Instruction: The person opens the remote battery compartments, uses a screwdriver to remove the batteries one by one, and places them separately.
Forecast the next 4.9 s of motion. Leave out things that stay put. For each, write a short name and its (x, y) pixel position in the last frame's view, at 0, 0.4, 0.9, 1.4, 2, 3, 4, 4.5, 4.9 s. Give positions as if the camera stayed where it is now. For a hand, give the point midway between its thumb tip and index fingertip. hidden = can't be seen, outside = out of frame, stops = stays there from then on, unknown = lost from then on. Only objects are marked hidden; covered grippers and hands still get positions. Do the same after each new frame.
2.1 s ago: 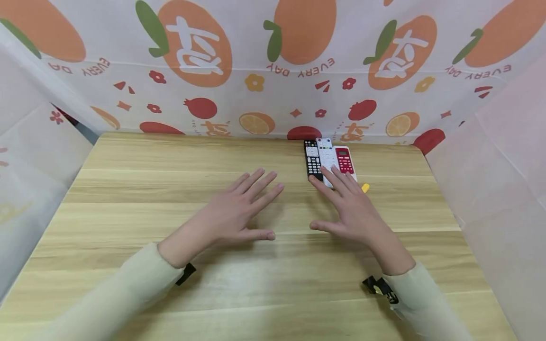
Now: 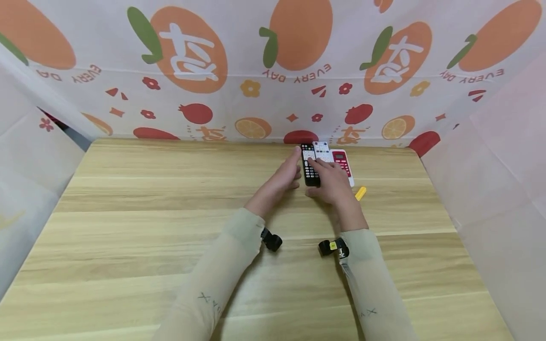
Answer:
black remote control: (311, 164) (309, 164) (305, 165) (305, 172) (288, 187) (277, 197) (278, 201) (272, 199) (270, 203)
black battery cover: hidden hidden hidden hidden (299, 183) (292, 193) (295, 195) (296, 191) (303, 186)
left hand: (284, 149) (284, 152) (281, 156) (272, 161) (274, 187) (267, 198) (272, 201) (265, 200) (260, 204)
right hand: (291, 175) (292, 174) (291, 172) (298, 167) (290, 170) (267, 188) (271, 188) (274, 195) (283, 184)

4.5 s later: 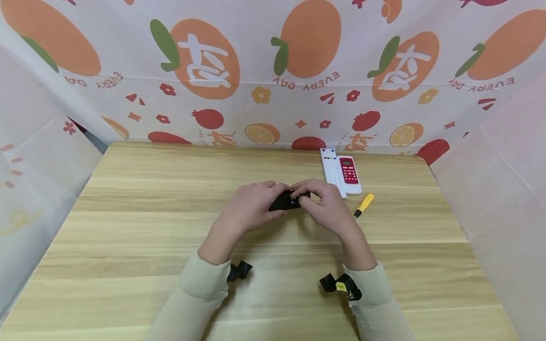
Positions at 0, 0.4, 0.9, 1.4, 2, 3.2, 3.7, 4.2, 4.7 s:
black remote control: (281, 201) (278, 205) (275, 204) (273, 204) (274, 206) (276, 215) stops
black battery cover: (304, 194) (311, 190) (313, 207) hidden hidden (316, 220) stops
yellow-handled screwdriver: (361, 209) (361, 209) (361, 209) (361, 209) (361, 209) (363, 210) (356, 198) (308, 193) (306, 193)
small dark battery: hidden (294, 202) (291, 202) (289, 201) (289, 204) (288, 213) stops
small dark battery: hidden (294, 206) (291, 206) (289, 206) (289, 208) (288, 217) stops
left hand: (273, 203) (269, 207) (266, 207) (264, 206) (264, 208) (263, 217) stops
right hand: (282, 197) (291, 187) (299, 207) (297, 214) (296, 220) (348, 197) (343, 182) (295, 181) (291, 182)

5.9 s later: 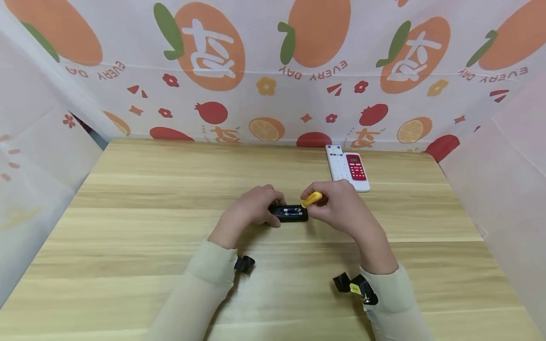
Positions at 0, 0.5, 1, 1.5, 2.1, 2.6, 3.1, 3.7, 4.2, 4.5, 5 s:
yellow-handled screwdriver: (309, 201) (303, 204) (304, 208) (304, 193) (303, 207) (310, 196) (296, 204) (307, 197) (310, 201) stops
right hand: (292, 205) (287, 207) (286, 211) (284, 194) (283, 211) (291, 196) (277, 206) (285, 201) (292, 204) (294, 203) (296, 201)

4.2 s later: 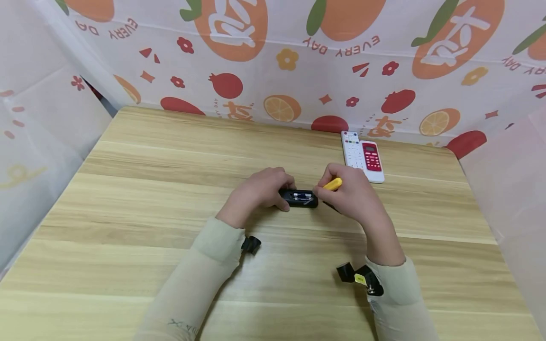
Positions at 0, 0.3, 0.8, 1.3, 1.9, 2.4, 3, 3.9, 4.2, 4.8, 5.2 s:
yellow-handled screwdriver: (326, 189) (329, 188) (330, 186) (325, 190) (324, 193) (326, 193) (329, 190) (319, 198) (321, 193) (318, 194) (323, 192)
right hand: (305, 190) (307, 190) (309, 188) (303, 192) (300, 196) (302, 199) (307, 193) (299, 206) (300, 198) stops

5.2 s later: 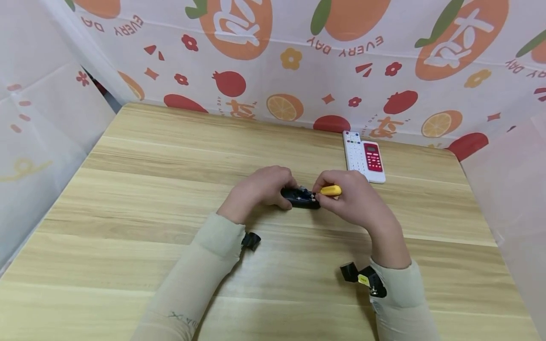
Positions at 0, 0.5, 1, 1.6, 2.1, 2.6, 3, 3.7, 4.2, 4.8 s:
yellow-handled screwdriver: (324, 191) (337, 170) (338, 171) (332, 181) (327, 188) (322, 193) (318, 199) (318, 194) (323, 189) (341, 143)
small dark battery: (307, 193) (321, 159) (321, 141) stops
small dark battery: (304, 199) (305, 201) (306, 200) (305, 201) (305, 201) (304, 200) (302, 197) (303, 194) (305, 182) (305, 182)
right hand: (302, 196) (313, 170) (316, 169) (313, 181) (308, 189) (303, 196) (297, 203) (297, 199) (301, 191) (317, 134)

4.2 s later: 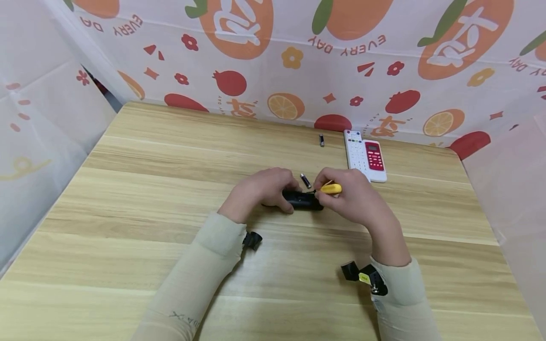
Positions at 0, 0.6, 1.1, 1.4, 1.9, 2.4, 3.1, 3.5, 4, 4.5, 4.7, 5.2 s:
black remote control: (295, 200) (295, 204) (289, 200) (289, 199) (298, 206) (289, 179) (252, 149) (259, 146) (263, 148) (263, 150) (274, 144) (274, 144)
yellow-handled screwdriver: (324, 189) (343, 142) (325, 138) (321, 164) (338, 172) (361, 187) (371, 199) (375, 200) (381, 202) (385, 202) stops
small dark battery: (322, 141) (322, 141) (316, 140) (313, 169) (319, 178) (323, 178) stops
left hand: (279, 206) (279, 207) (279, 208) (279, 207) (281, 209) (261, 178) (232, 156) (235, 154) (235, 155) (236, 154) (262, 153) (349, 179)
right hand: (303, 192) (318, 133) (307, 143) (303, 173) (312, 177) (337, 187) (347, 200) (351, 199) (356, 201) (363, 199) (367, 200) (370, 201)

